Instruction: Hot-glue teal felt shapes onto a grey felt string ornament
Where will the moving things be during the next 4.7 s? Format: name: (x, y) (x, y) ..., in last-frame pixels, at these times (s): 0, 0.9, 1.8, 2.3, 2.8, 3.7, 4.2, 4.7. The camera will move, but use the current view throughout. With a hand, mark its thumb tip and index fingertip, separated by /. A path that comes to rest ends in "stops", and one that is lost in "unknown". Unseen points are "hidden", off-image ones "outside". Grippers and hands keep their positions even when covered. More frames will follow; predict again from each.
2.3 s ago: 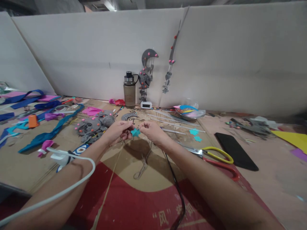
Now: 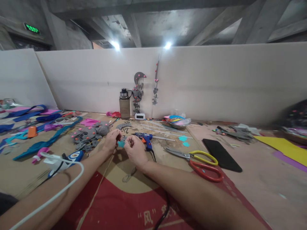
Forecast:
teal felt shape on grey string: (121, 144) (123, 142) (125, 142) (131, 136) (130, 135) (132, 137) (127, 132) (117, 125)
left hand: (121, 132)/(121, 138) (124, 133)/(125, 131) (124, 128)/(125, 130) (131, 133)/(133, 134) (131, 134)/(130, 135) (134, 136)/(134, 136) (127, 130)/(127, 131) (116, 121)/(115, 122)
right hand: (126, 142)/(126, 144) (128, 140)/(127, 142) (130, 139)/(129, 141) (134, 133)/(134, 135) (133, 133)/(131, 135) (134, 133)/(134, 135) (131, 136)/(130, 133) (114, 153)/(113, 155)

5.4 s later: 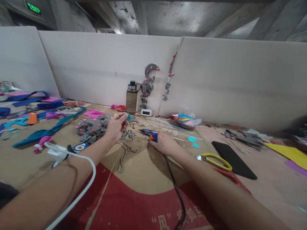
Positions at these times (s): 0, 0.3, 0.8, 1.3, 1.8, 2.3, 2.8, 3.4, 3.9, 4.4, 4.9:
blue hot glue gun: (152, 134) (154, 131) (156, 117) (151, 121) stops
left hand: (129, 115)/(126, 115) (130, 116)/(128, 116) (131, 116)/(128, 117) (132, 117)/(130, 117) stops
right hand: (152, 140)/(157, 138) (154, 137)/(155, 138) (152, 128)/(150, 122) (146, 131)/(146, 127) (146, 131)/(144, 126) (146, 132)/(144, 125) (147, 132)/(146, 127) (146, 132)/(145, 126) (146, 132)/(145, 126) (146, 133)/(145, 127) (146, 132)/(146, 128)

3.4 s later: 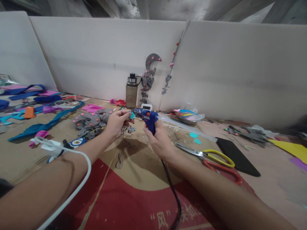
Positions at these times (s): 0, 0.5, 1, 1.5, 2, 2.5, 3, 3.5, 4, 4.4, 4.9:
teal felt shape on grey string: (132, 115) (132, 115) (132, 115) (131, 114) (132, 115) (128, 114) (135, 116) (135, 115) (138, 118) stops
blue hot glue gun: (149, 117) (149, 117) (149, 117) (150, 117) (150, 117) (155, 116) (150, 129) hidden hidden hidden hidden
left hand: (133, 113)/(131, 113) (133, 112)/(131, 113) (132, 112)/(129, 113) (131, 112)/(129, 113) (132, 112)/(130, 113) (129, 111)/(127, 112) (134, 117)/(136, 115) (134, 115)/(135, 114) (139, 116)/(139, 115) stops
right hand: (145, 127)/(144, 121) (146, 127)/(145, 120) (145, 128)/(144, 121) (146, 127)/(146, 123) (146, 127)/(145, 123) (152, 123)/(152, 120) (150, 124)/(154, 124) (138, 117)/(139, 116) (141, 116)/(140, 119) (142, 115)/(139, 120) (141, 116)/(139, 121)

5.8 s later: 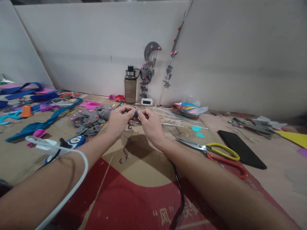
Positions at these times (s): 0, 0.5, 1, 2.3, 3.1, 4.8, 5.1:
teal felt shape on grey string: (136, 114) (136, 114) (137, 114) (138, 118) (138, 119) (125, 109) (129, 110)
left hand: (137, 109)/(136, 111) (138, 110)/(136, 112) (138, 110)/(137, 112) (139, 113)/(138, 115) (139, 114)/(137, 115) (125, 105)/(124, 106) (129, 107)/(127, 108)
right hand: (138, 112)/(138, 118) (139, 112)/(138, 119) (139, 113)/(139, 119) (139, 115)/(140, 116) (139, 114)/(140, 116) (151, 125)/(154, 126) (152, 130)/(155, 130)

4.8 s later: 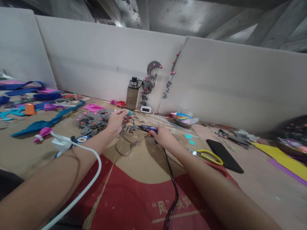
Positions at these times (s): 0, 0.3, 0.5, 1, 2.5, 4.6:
blue hot glue gun: (152, 130) (152, 130) (156, 123) (153, 117) (151, 119) hidden
right hand: (151, 130)/(154, 131) (152, 135)/(155, 135) (154, 130)/(155, 130) (148, 127)/(147, 122) (148, 128)/(147, 124) unknown

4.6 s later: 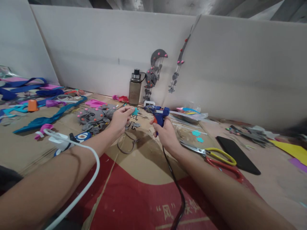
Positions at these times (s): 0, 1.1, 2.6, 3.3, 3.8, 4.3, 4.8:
teal felt shape on grey string: (135, 112) (139, 109) (141, 114) (142, 116) (142, 117) stops
left hand: (136, 109)/(133, 110) (138, 106)/(137, 106) (141, 110)/(142, 114) (143, 111)/(143, 115) (145, 114)/(144, 115) (141, 114)/(141, 117) (143, 114)/(142, 116)

